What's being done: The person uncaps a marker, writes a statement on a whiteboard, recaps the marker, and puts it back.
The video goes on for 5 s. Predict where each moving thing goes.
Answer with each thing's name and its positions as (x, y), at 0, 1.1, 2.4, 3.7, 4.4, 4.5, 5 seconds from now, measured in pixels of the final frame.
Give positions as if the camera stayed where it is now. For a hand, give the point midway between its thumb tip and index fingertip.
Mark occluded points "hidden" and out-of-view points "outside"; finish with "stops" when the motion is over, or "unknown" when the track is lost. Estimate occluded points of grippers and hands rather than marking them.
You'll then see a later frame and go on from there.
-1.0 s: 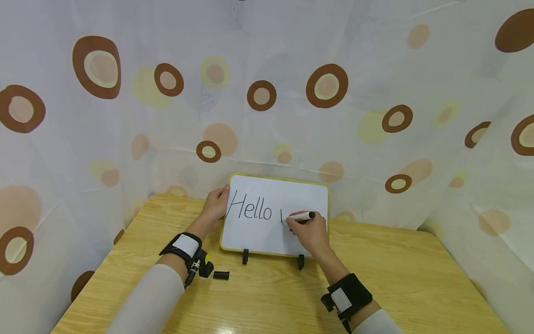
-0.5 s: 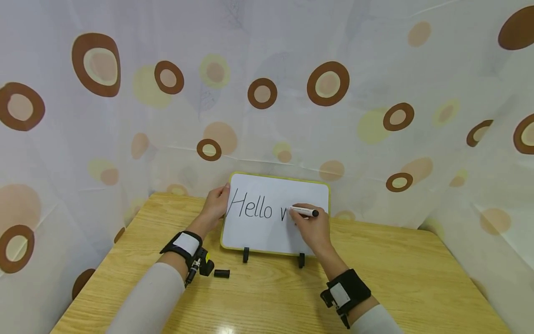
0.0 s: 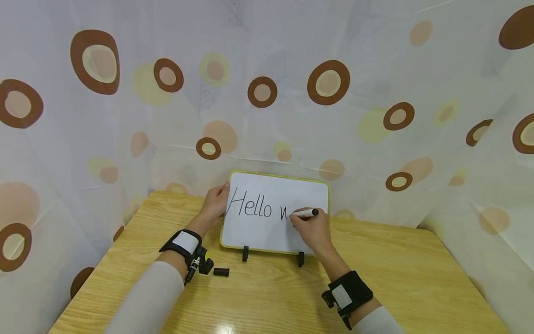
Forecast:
white marker with black end: (305, 213) (316, 206) (314, 210) (311, 214) (314, 207) (313, 207) (320, 207)
right hand: (297, 215) (306, 204) (303, 207) (301, 215) (304, 207) (304, 206) (309, 206)

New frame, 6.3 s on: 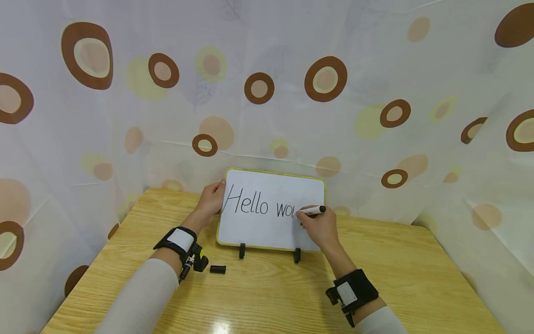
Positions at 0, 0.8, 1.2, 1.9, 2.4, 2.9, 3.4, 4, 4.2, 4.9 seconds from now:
white marker with black end: (312, 211) (323, 208) (323, 206) (321, 203) (320, 202) (319, 211) (331, 211) (330, 208) stops
right hand: (303, 211) (314, 207) (313, 203) (313, 198) (312, 199) (310, 213) (321, 210) (320, 204) stops

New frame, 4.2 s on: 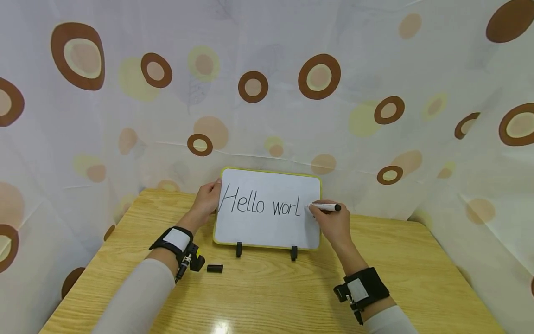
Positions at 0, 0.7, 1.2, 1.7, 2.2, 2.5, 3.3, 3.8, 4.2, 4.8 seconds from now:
white marker with black end: (325, 206) (323, 206) (322, 210) (330, 202) (327, 201) (326, 201) (336, 209) (335, 200) (334, 203) (335, 210)
right hand: (315, 203) (313, 205) (312, 210) (319, 199) (318, 198) (317, 199) (325, 208) (325, 196) (324, 201) (325, 212)

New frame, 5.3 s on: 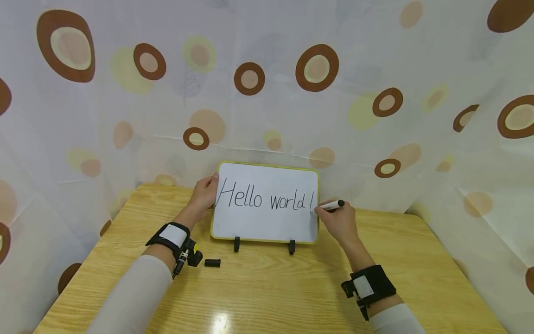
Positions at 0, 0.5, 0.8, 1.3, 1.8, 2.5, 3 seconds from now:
white marker with black end: (330, 206) (334, 205) (338, 208) (344, 217) (354, 219) (306, 236) hidden
black marker cap: (213, 263) (213, 263) (213, 263) (213, 263) (213, 256) (247, 233) hidden
left hand: (228, 177) (221, 174) (228, 213) (219, 263) (222, 255) (254, 236) unknown
right hand: (322, 207) (323, 206) (327, 207) (333, 213) (341, 213) (298, 230) unknown

